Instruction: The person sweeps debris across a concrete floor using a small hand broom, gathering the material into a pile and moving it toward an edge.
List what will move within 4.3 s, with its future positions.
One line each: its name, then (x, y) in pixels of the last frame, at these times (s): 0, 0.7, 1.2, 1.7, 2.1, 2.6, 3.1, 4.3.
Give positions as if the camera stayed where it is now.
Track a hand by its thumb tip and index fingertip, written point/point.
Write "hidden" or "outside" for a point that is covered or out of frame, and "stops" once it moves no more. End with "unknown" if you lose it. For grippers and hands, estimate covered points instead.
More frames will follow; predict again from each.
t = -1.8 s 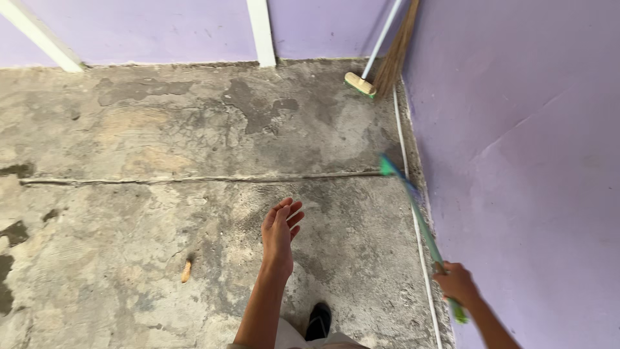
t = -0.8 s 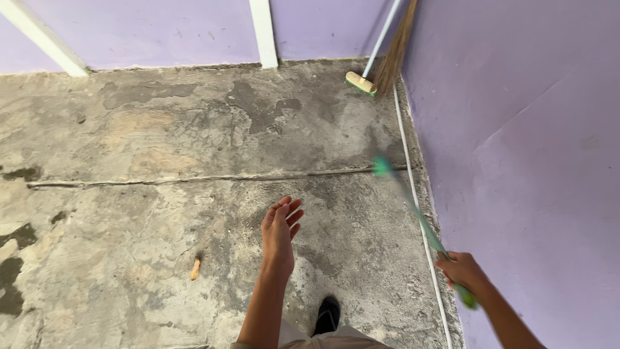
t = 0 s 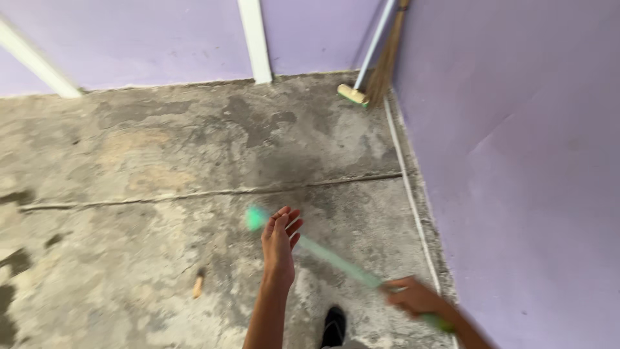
green-handled broom with green and purple bristles: (339, 263) (369, 245) (360, 262) (410, 254) (304, 303) (416, 295) (326, 336) outside
left hand: (283, 217)/(290, 209) (271, 234)/(277, 224) (289, 232)/(294, 223) (258, 253)/(265, 241) (245, 276)/(253, 264) (226, 314)/(236, 297) (220, 347)/(231, 329) outside/(228, 338)
right hand: (385, 303)/(377, 292) (378, 281)/(380, 279) (407, 300)/(404, 293) (415, 295)/(422, 295) (340, 343)/(340, 332) outside/(435, 343) outside outside

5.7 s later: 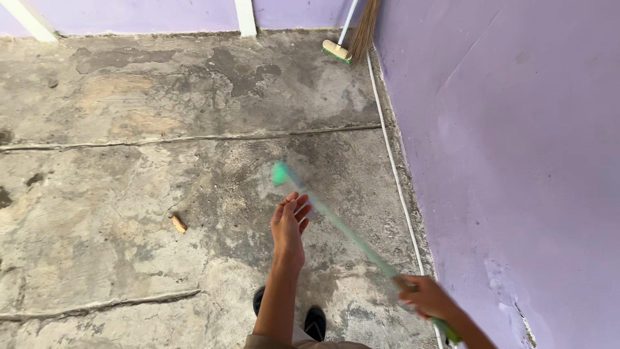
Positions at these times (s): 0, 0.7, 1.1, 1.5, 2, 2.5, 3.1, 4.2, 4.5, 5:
green-handled broom with green and purple bristles: (358, 242) (327, 259) (383, 253) (410, 265) (339, 261) (433, 278) (277, 306) (241, 336) (257, 331) (395, 307)
left hand: (292, 202)/(298, 195) (290, 205)/(296, 196) (288, 210)/(294, 201) (272, 227)/(278, 216) (276, 239)/(284, 230) (239, 258)/(248, 246) (213, 257)/(223, 247) (163, 303)/(175, 289) (156, 307)/(170, 293) (161, 310)/(175, 294)
right hand: (402, 298)/(398, 280) (349, 299)/(351, 290) (408, 307)/(408, 294) (403, 306)/(408, 312) (374, 295)/(371, 296) (432, 327)/(436, 325) outside/(311, 343) outside outside (394, 348)/outside

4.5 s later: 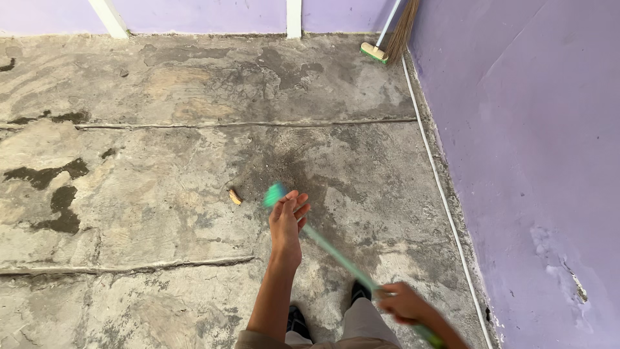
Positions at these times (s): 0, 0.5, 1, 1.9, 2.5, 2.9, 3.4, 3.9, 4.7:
green-handled broom with green and purple bristles: (341, 260) (465, 247) (346, 245) (454, 220) (421, 216) (320, 233) (427, 215) (319, 234) (402, 222)
left hand: (292, 200)/(298, 194) (293, 205)/(299, 197) (313, 193)/(317, 188) (313, 189)/(317, 182) (291, 189)/(295, 181) (289, 171)/(293, 166) (276, 165)/(282, 159) (250, 171)/(256, 165) (228, 170)/(235, 165)
right hand: (379, 302)/(375, 298) (467, 282)/(470, 285) (376, 278)/(375, 276) (461, 253)/(468, 263) (423, 247)/(431, 245) (352, 265)/(353, 261) (434, 246)/(435, 243) (331, 271)/(328, 262) (403, 256)/(410, 254)

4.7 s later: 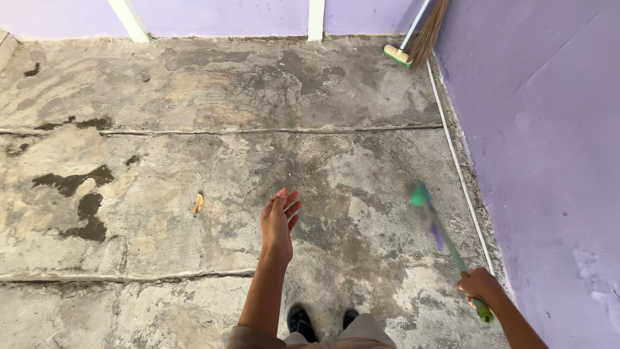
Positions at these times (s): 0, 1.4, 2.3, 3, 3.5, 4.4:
green-handled broom with green and purple bristles: (450, 247) (452, 230) (379, 213) (350, 217) (351, 205) (288, 230)
left hand: (282, 197)/(287, 190) (277, 199)/(282, 191) (291, 165)/(297, 159) (289, 148)/(292, 142) (291, 139)/(297, 135) (252, 139)/(261, 135)
right hand: (452, 285)/(458, 282) (448, 261)/(457, 264) (417, 255)/(413, 240) (356, 254)/(360, 251) (387, 223)/(383, 234) (312, 261)/(316, 253)

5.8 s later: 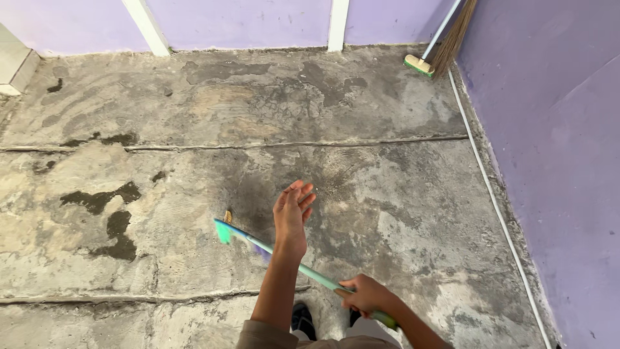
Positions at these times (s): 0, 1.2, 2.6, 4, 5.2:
green-handled broom with green and purple bristles: (302, 269) (363, 233) (392, 216) (354, 226) (346, 234)
left hand: (296, 190)/(303, 184) (329, 161)/(333, 155) (348, 159)/(348, 153) (279, 178)/(282, 171) (262, 176)/(268, 169)
right hand: (347, 307)/(341, 286) (368, 271)/(371, 265) (413, 248)/(411, 243) (369, 258)/(373, 250) (358, 264)/(363, 261)

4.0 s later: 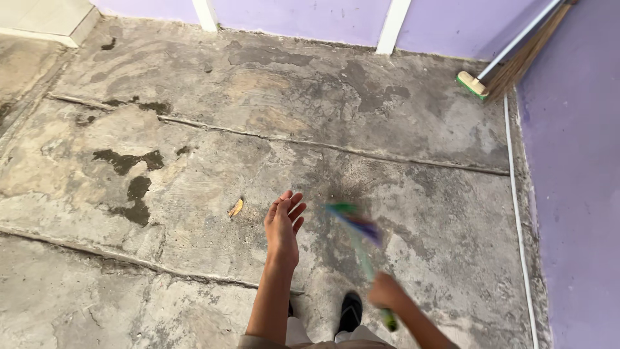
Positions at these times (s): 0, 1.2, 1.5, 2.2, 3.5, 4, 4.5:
green-handled broom with green and purple bristles: (361, 256) (352, 262) (306, 258) (445, 281) (481, 261) (346, 226) (404, 221)
left hand: (286, 201)/(291, 193) (269, 194)/(278, 188) (269, 194)/(279, 188) (264, 200)/(273, 192) (296, 173)/(305, 168) (306, 159)/(311, 154) (304, 156)/(309, 150)
right hand: (370, 295)/(376, 287) (356, 298)/(363, 295) (338, 305)/(338, 294) (430, 307)/(442, 316) (474, 293)/(481, 305) (360, 259)/(367, 255) (438, 253)/(434, 259)

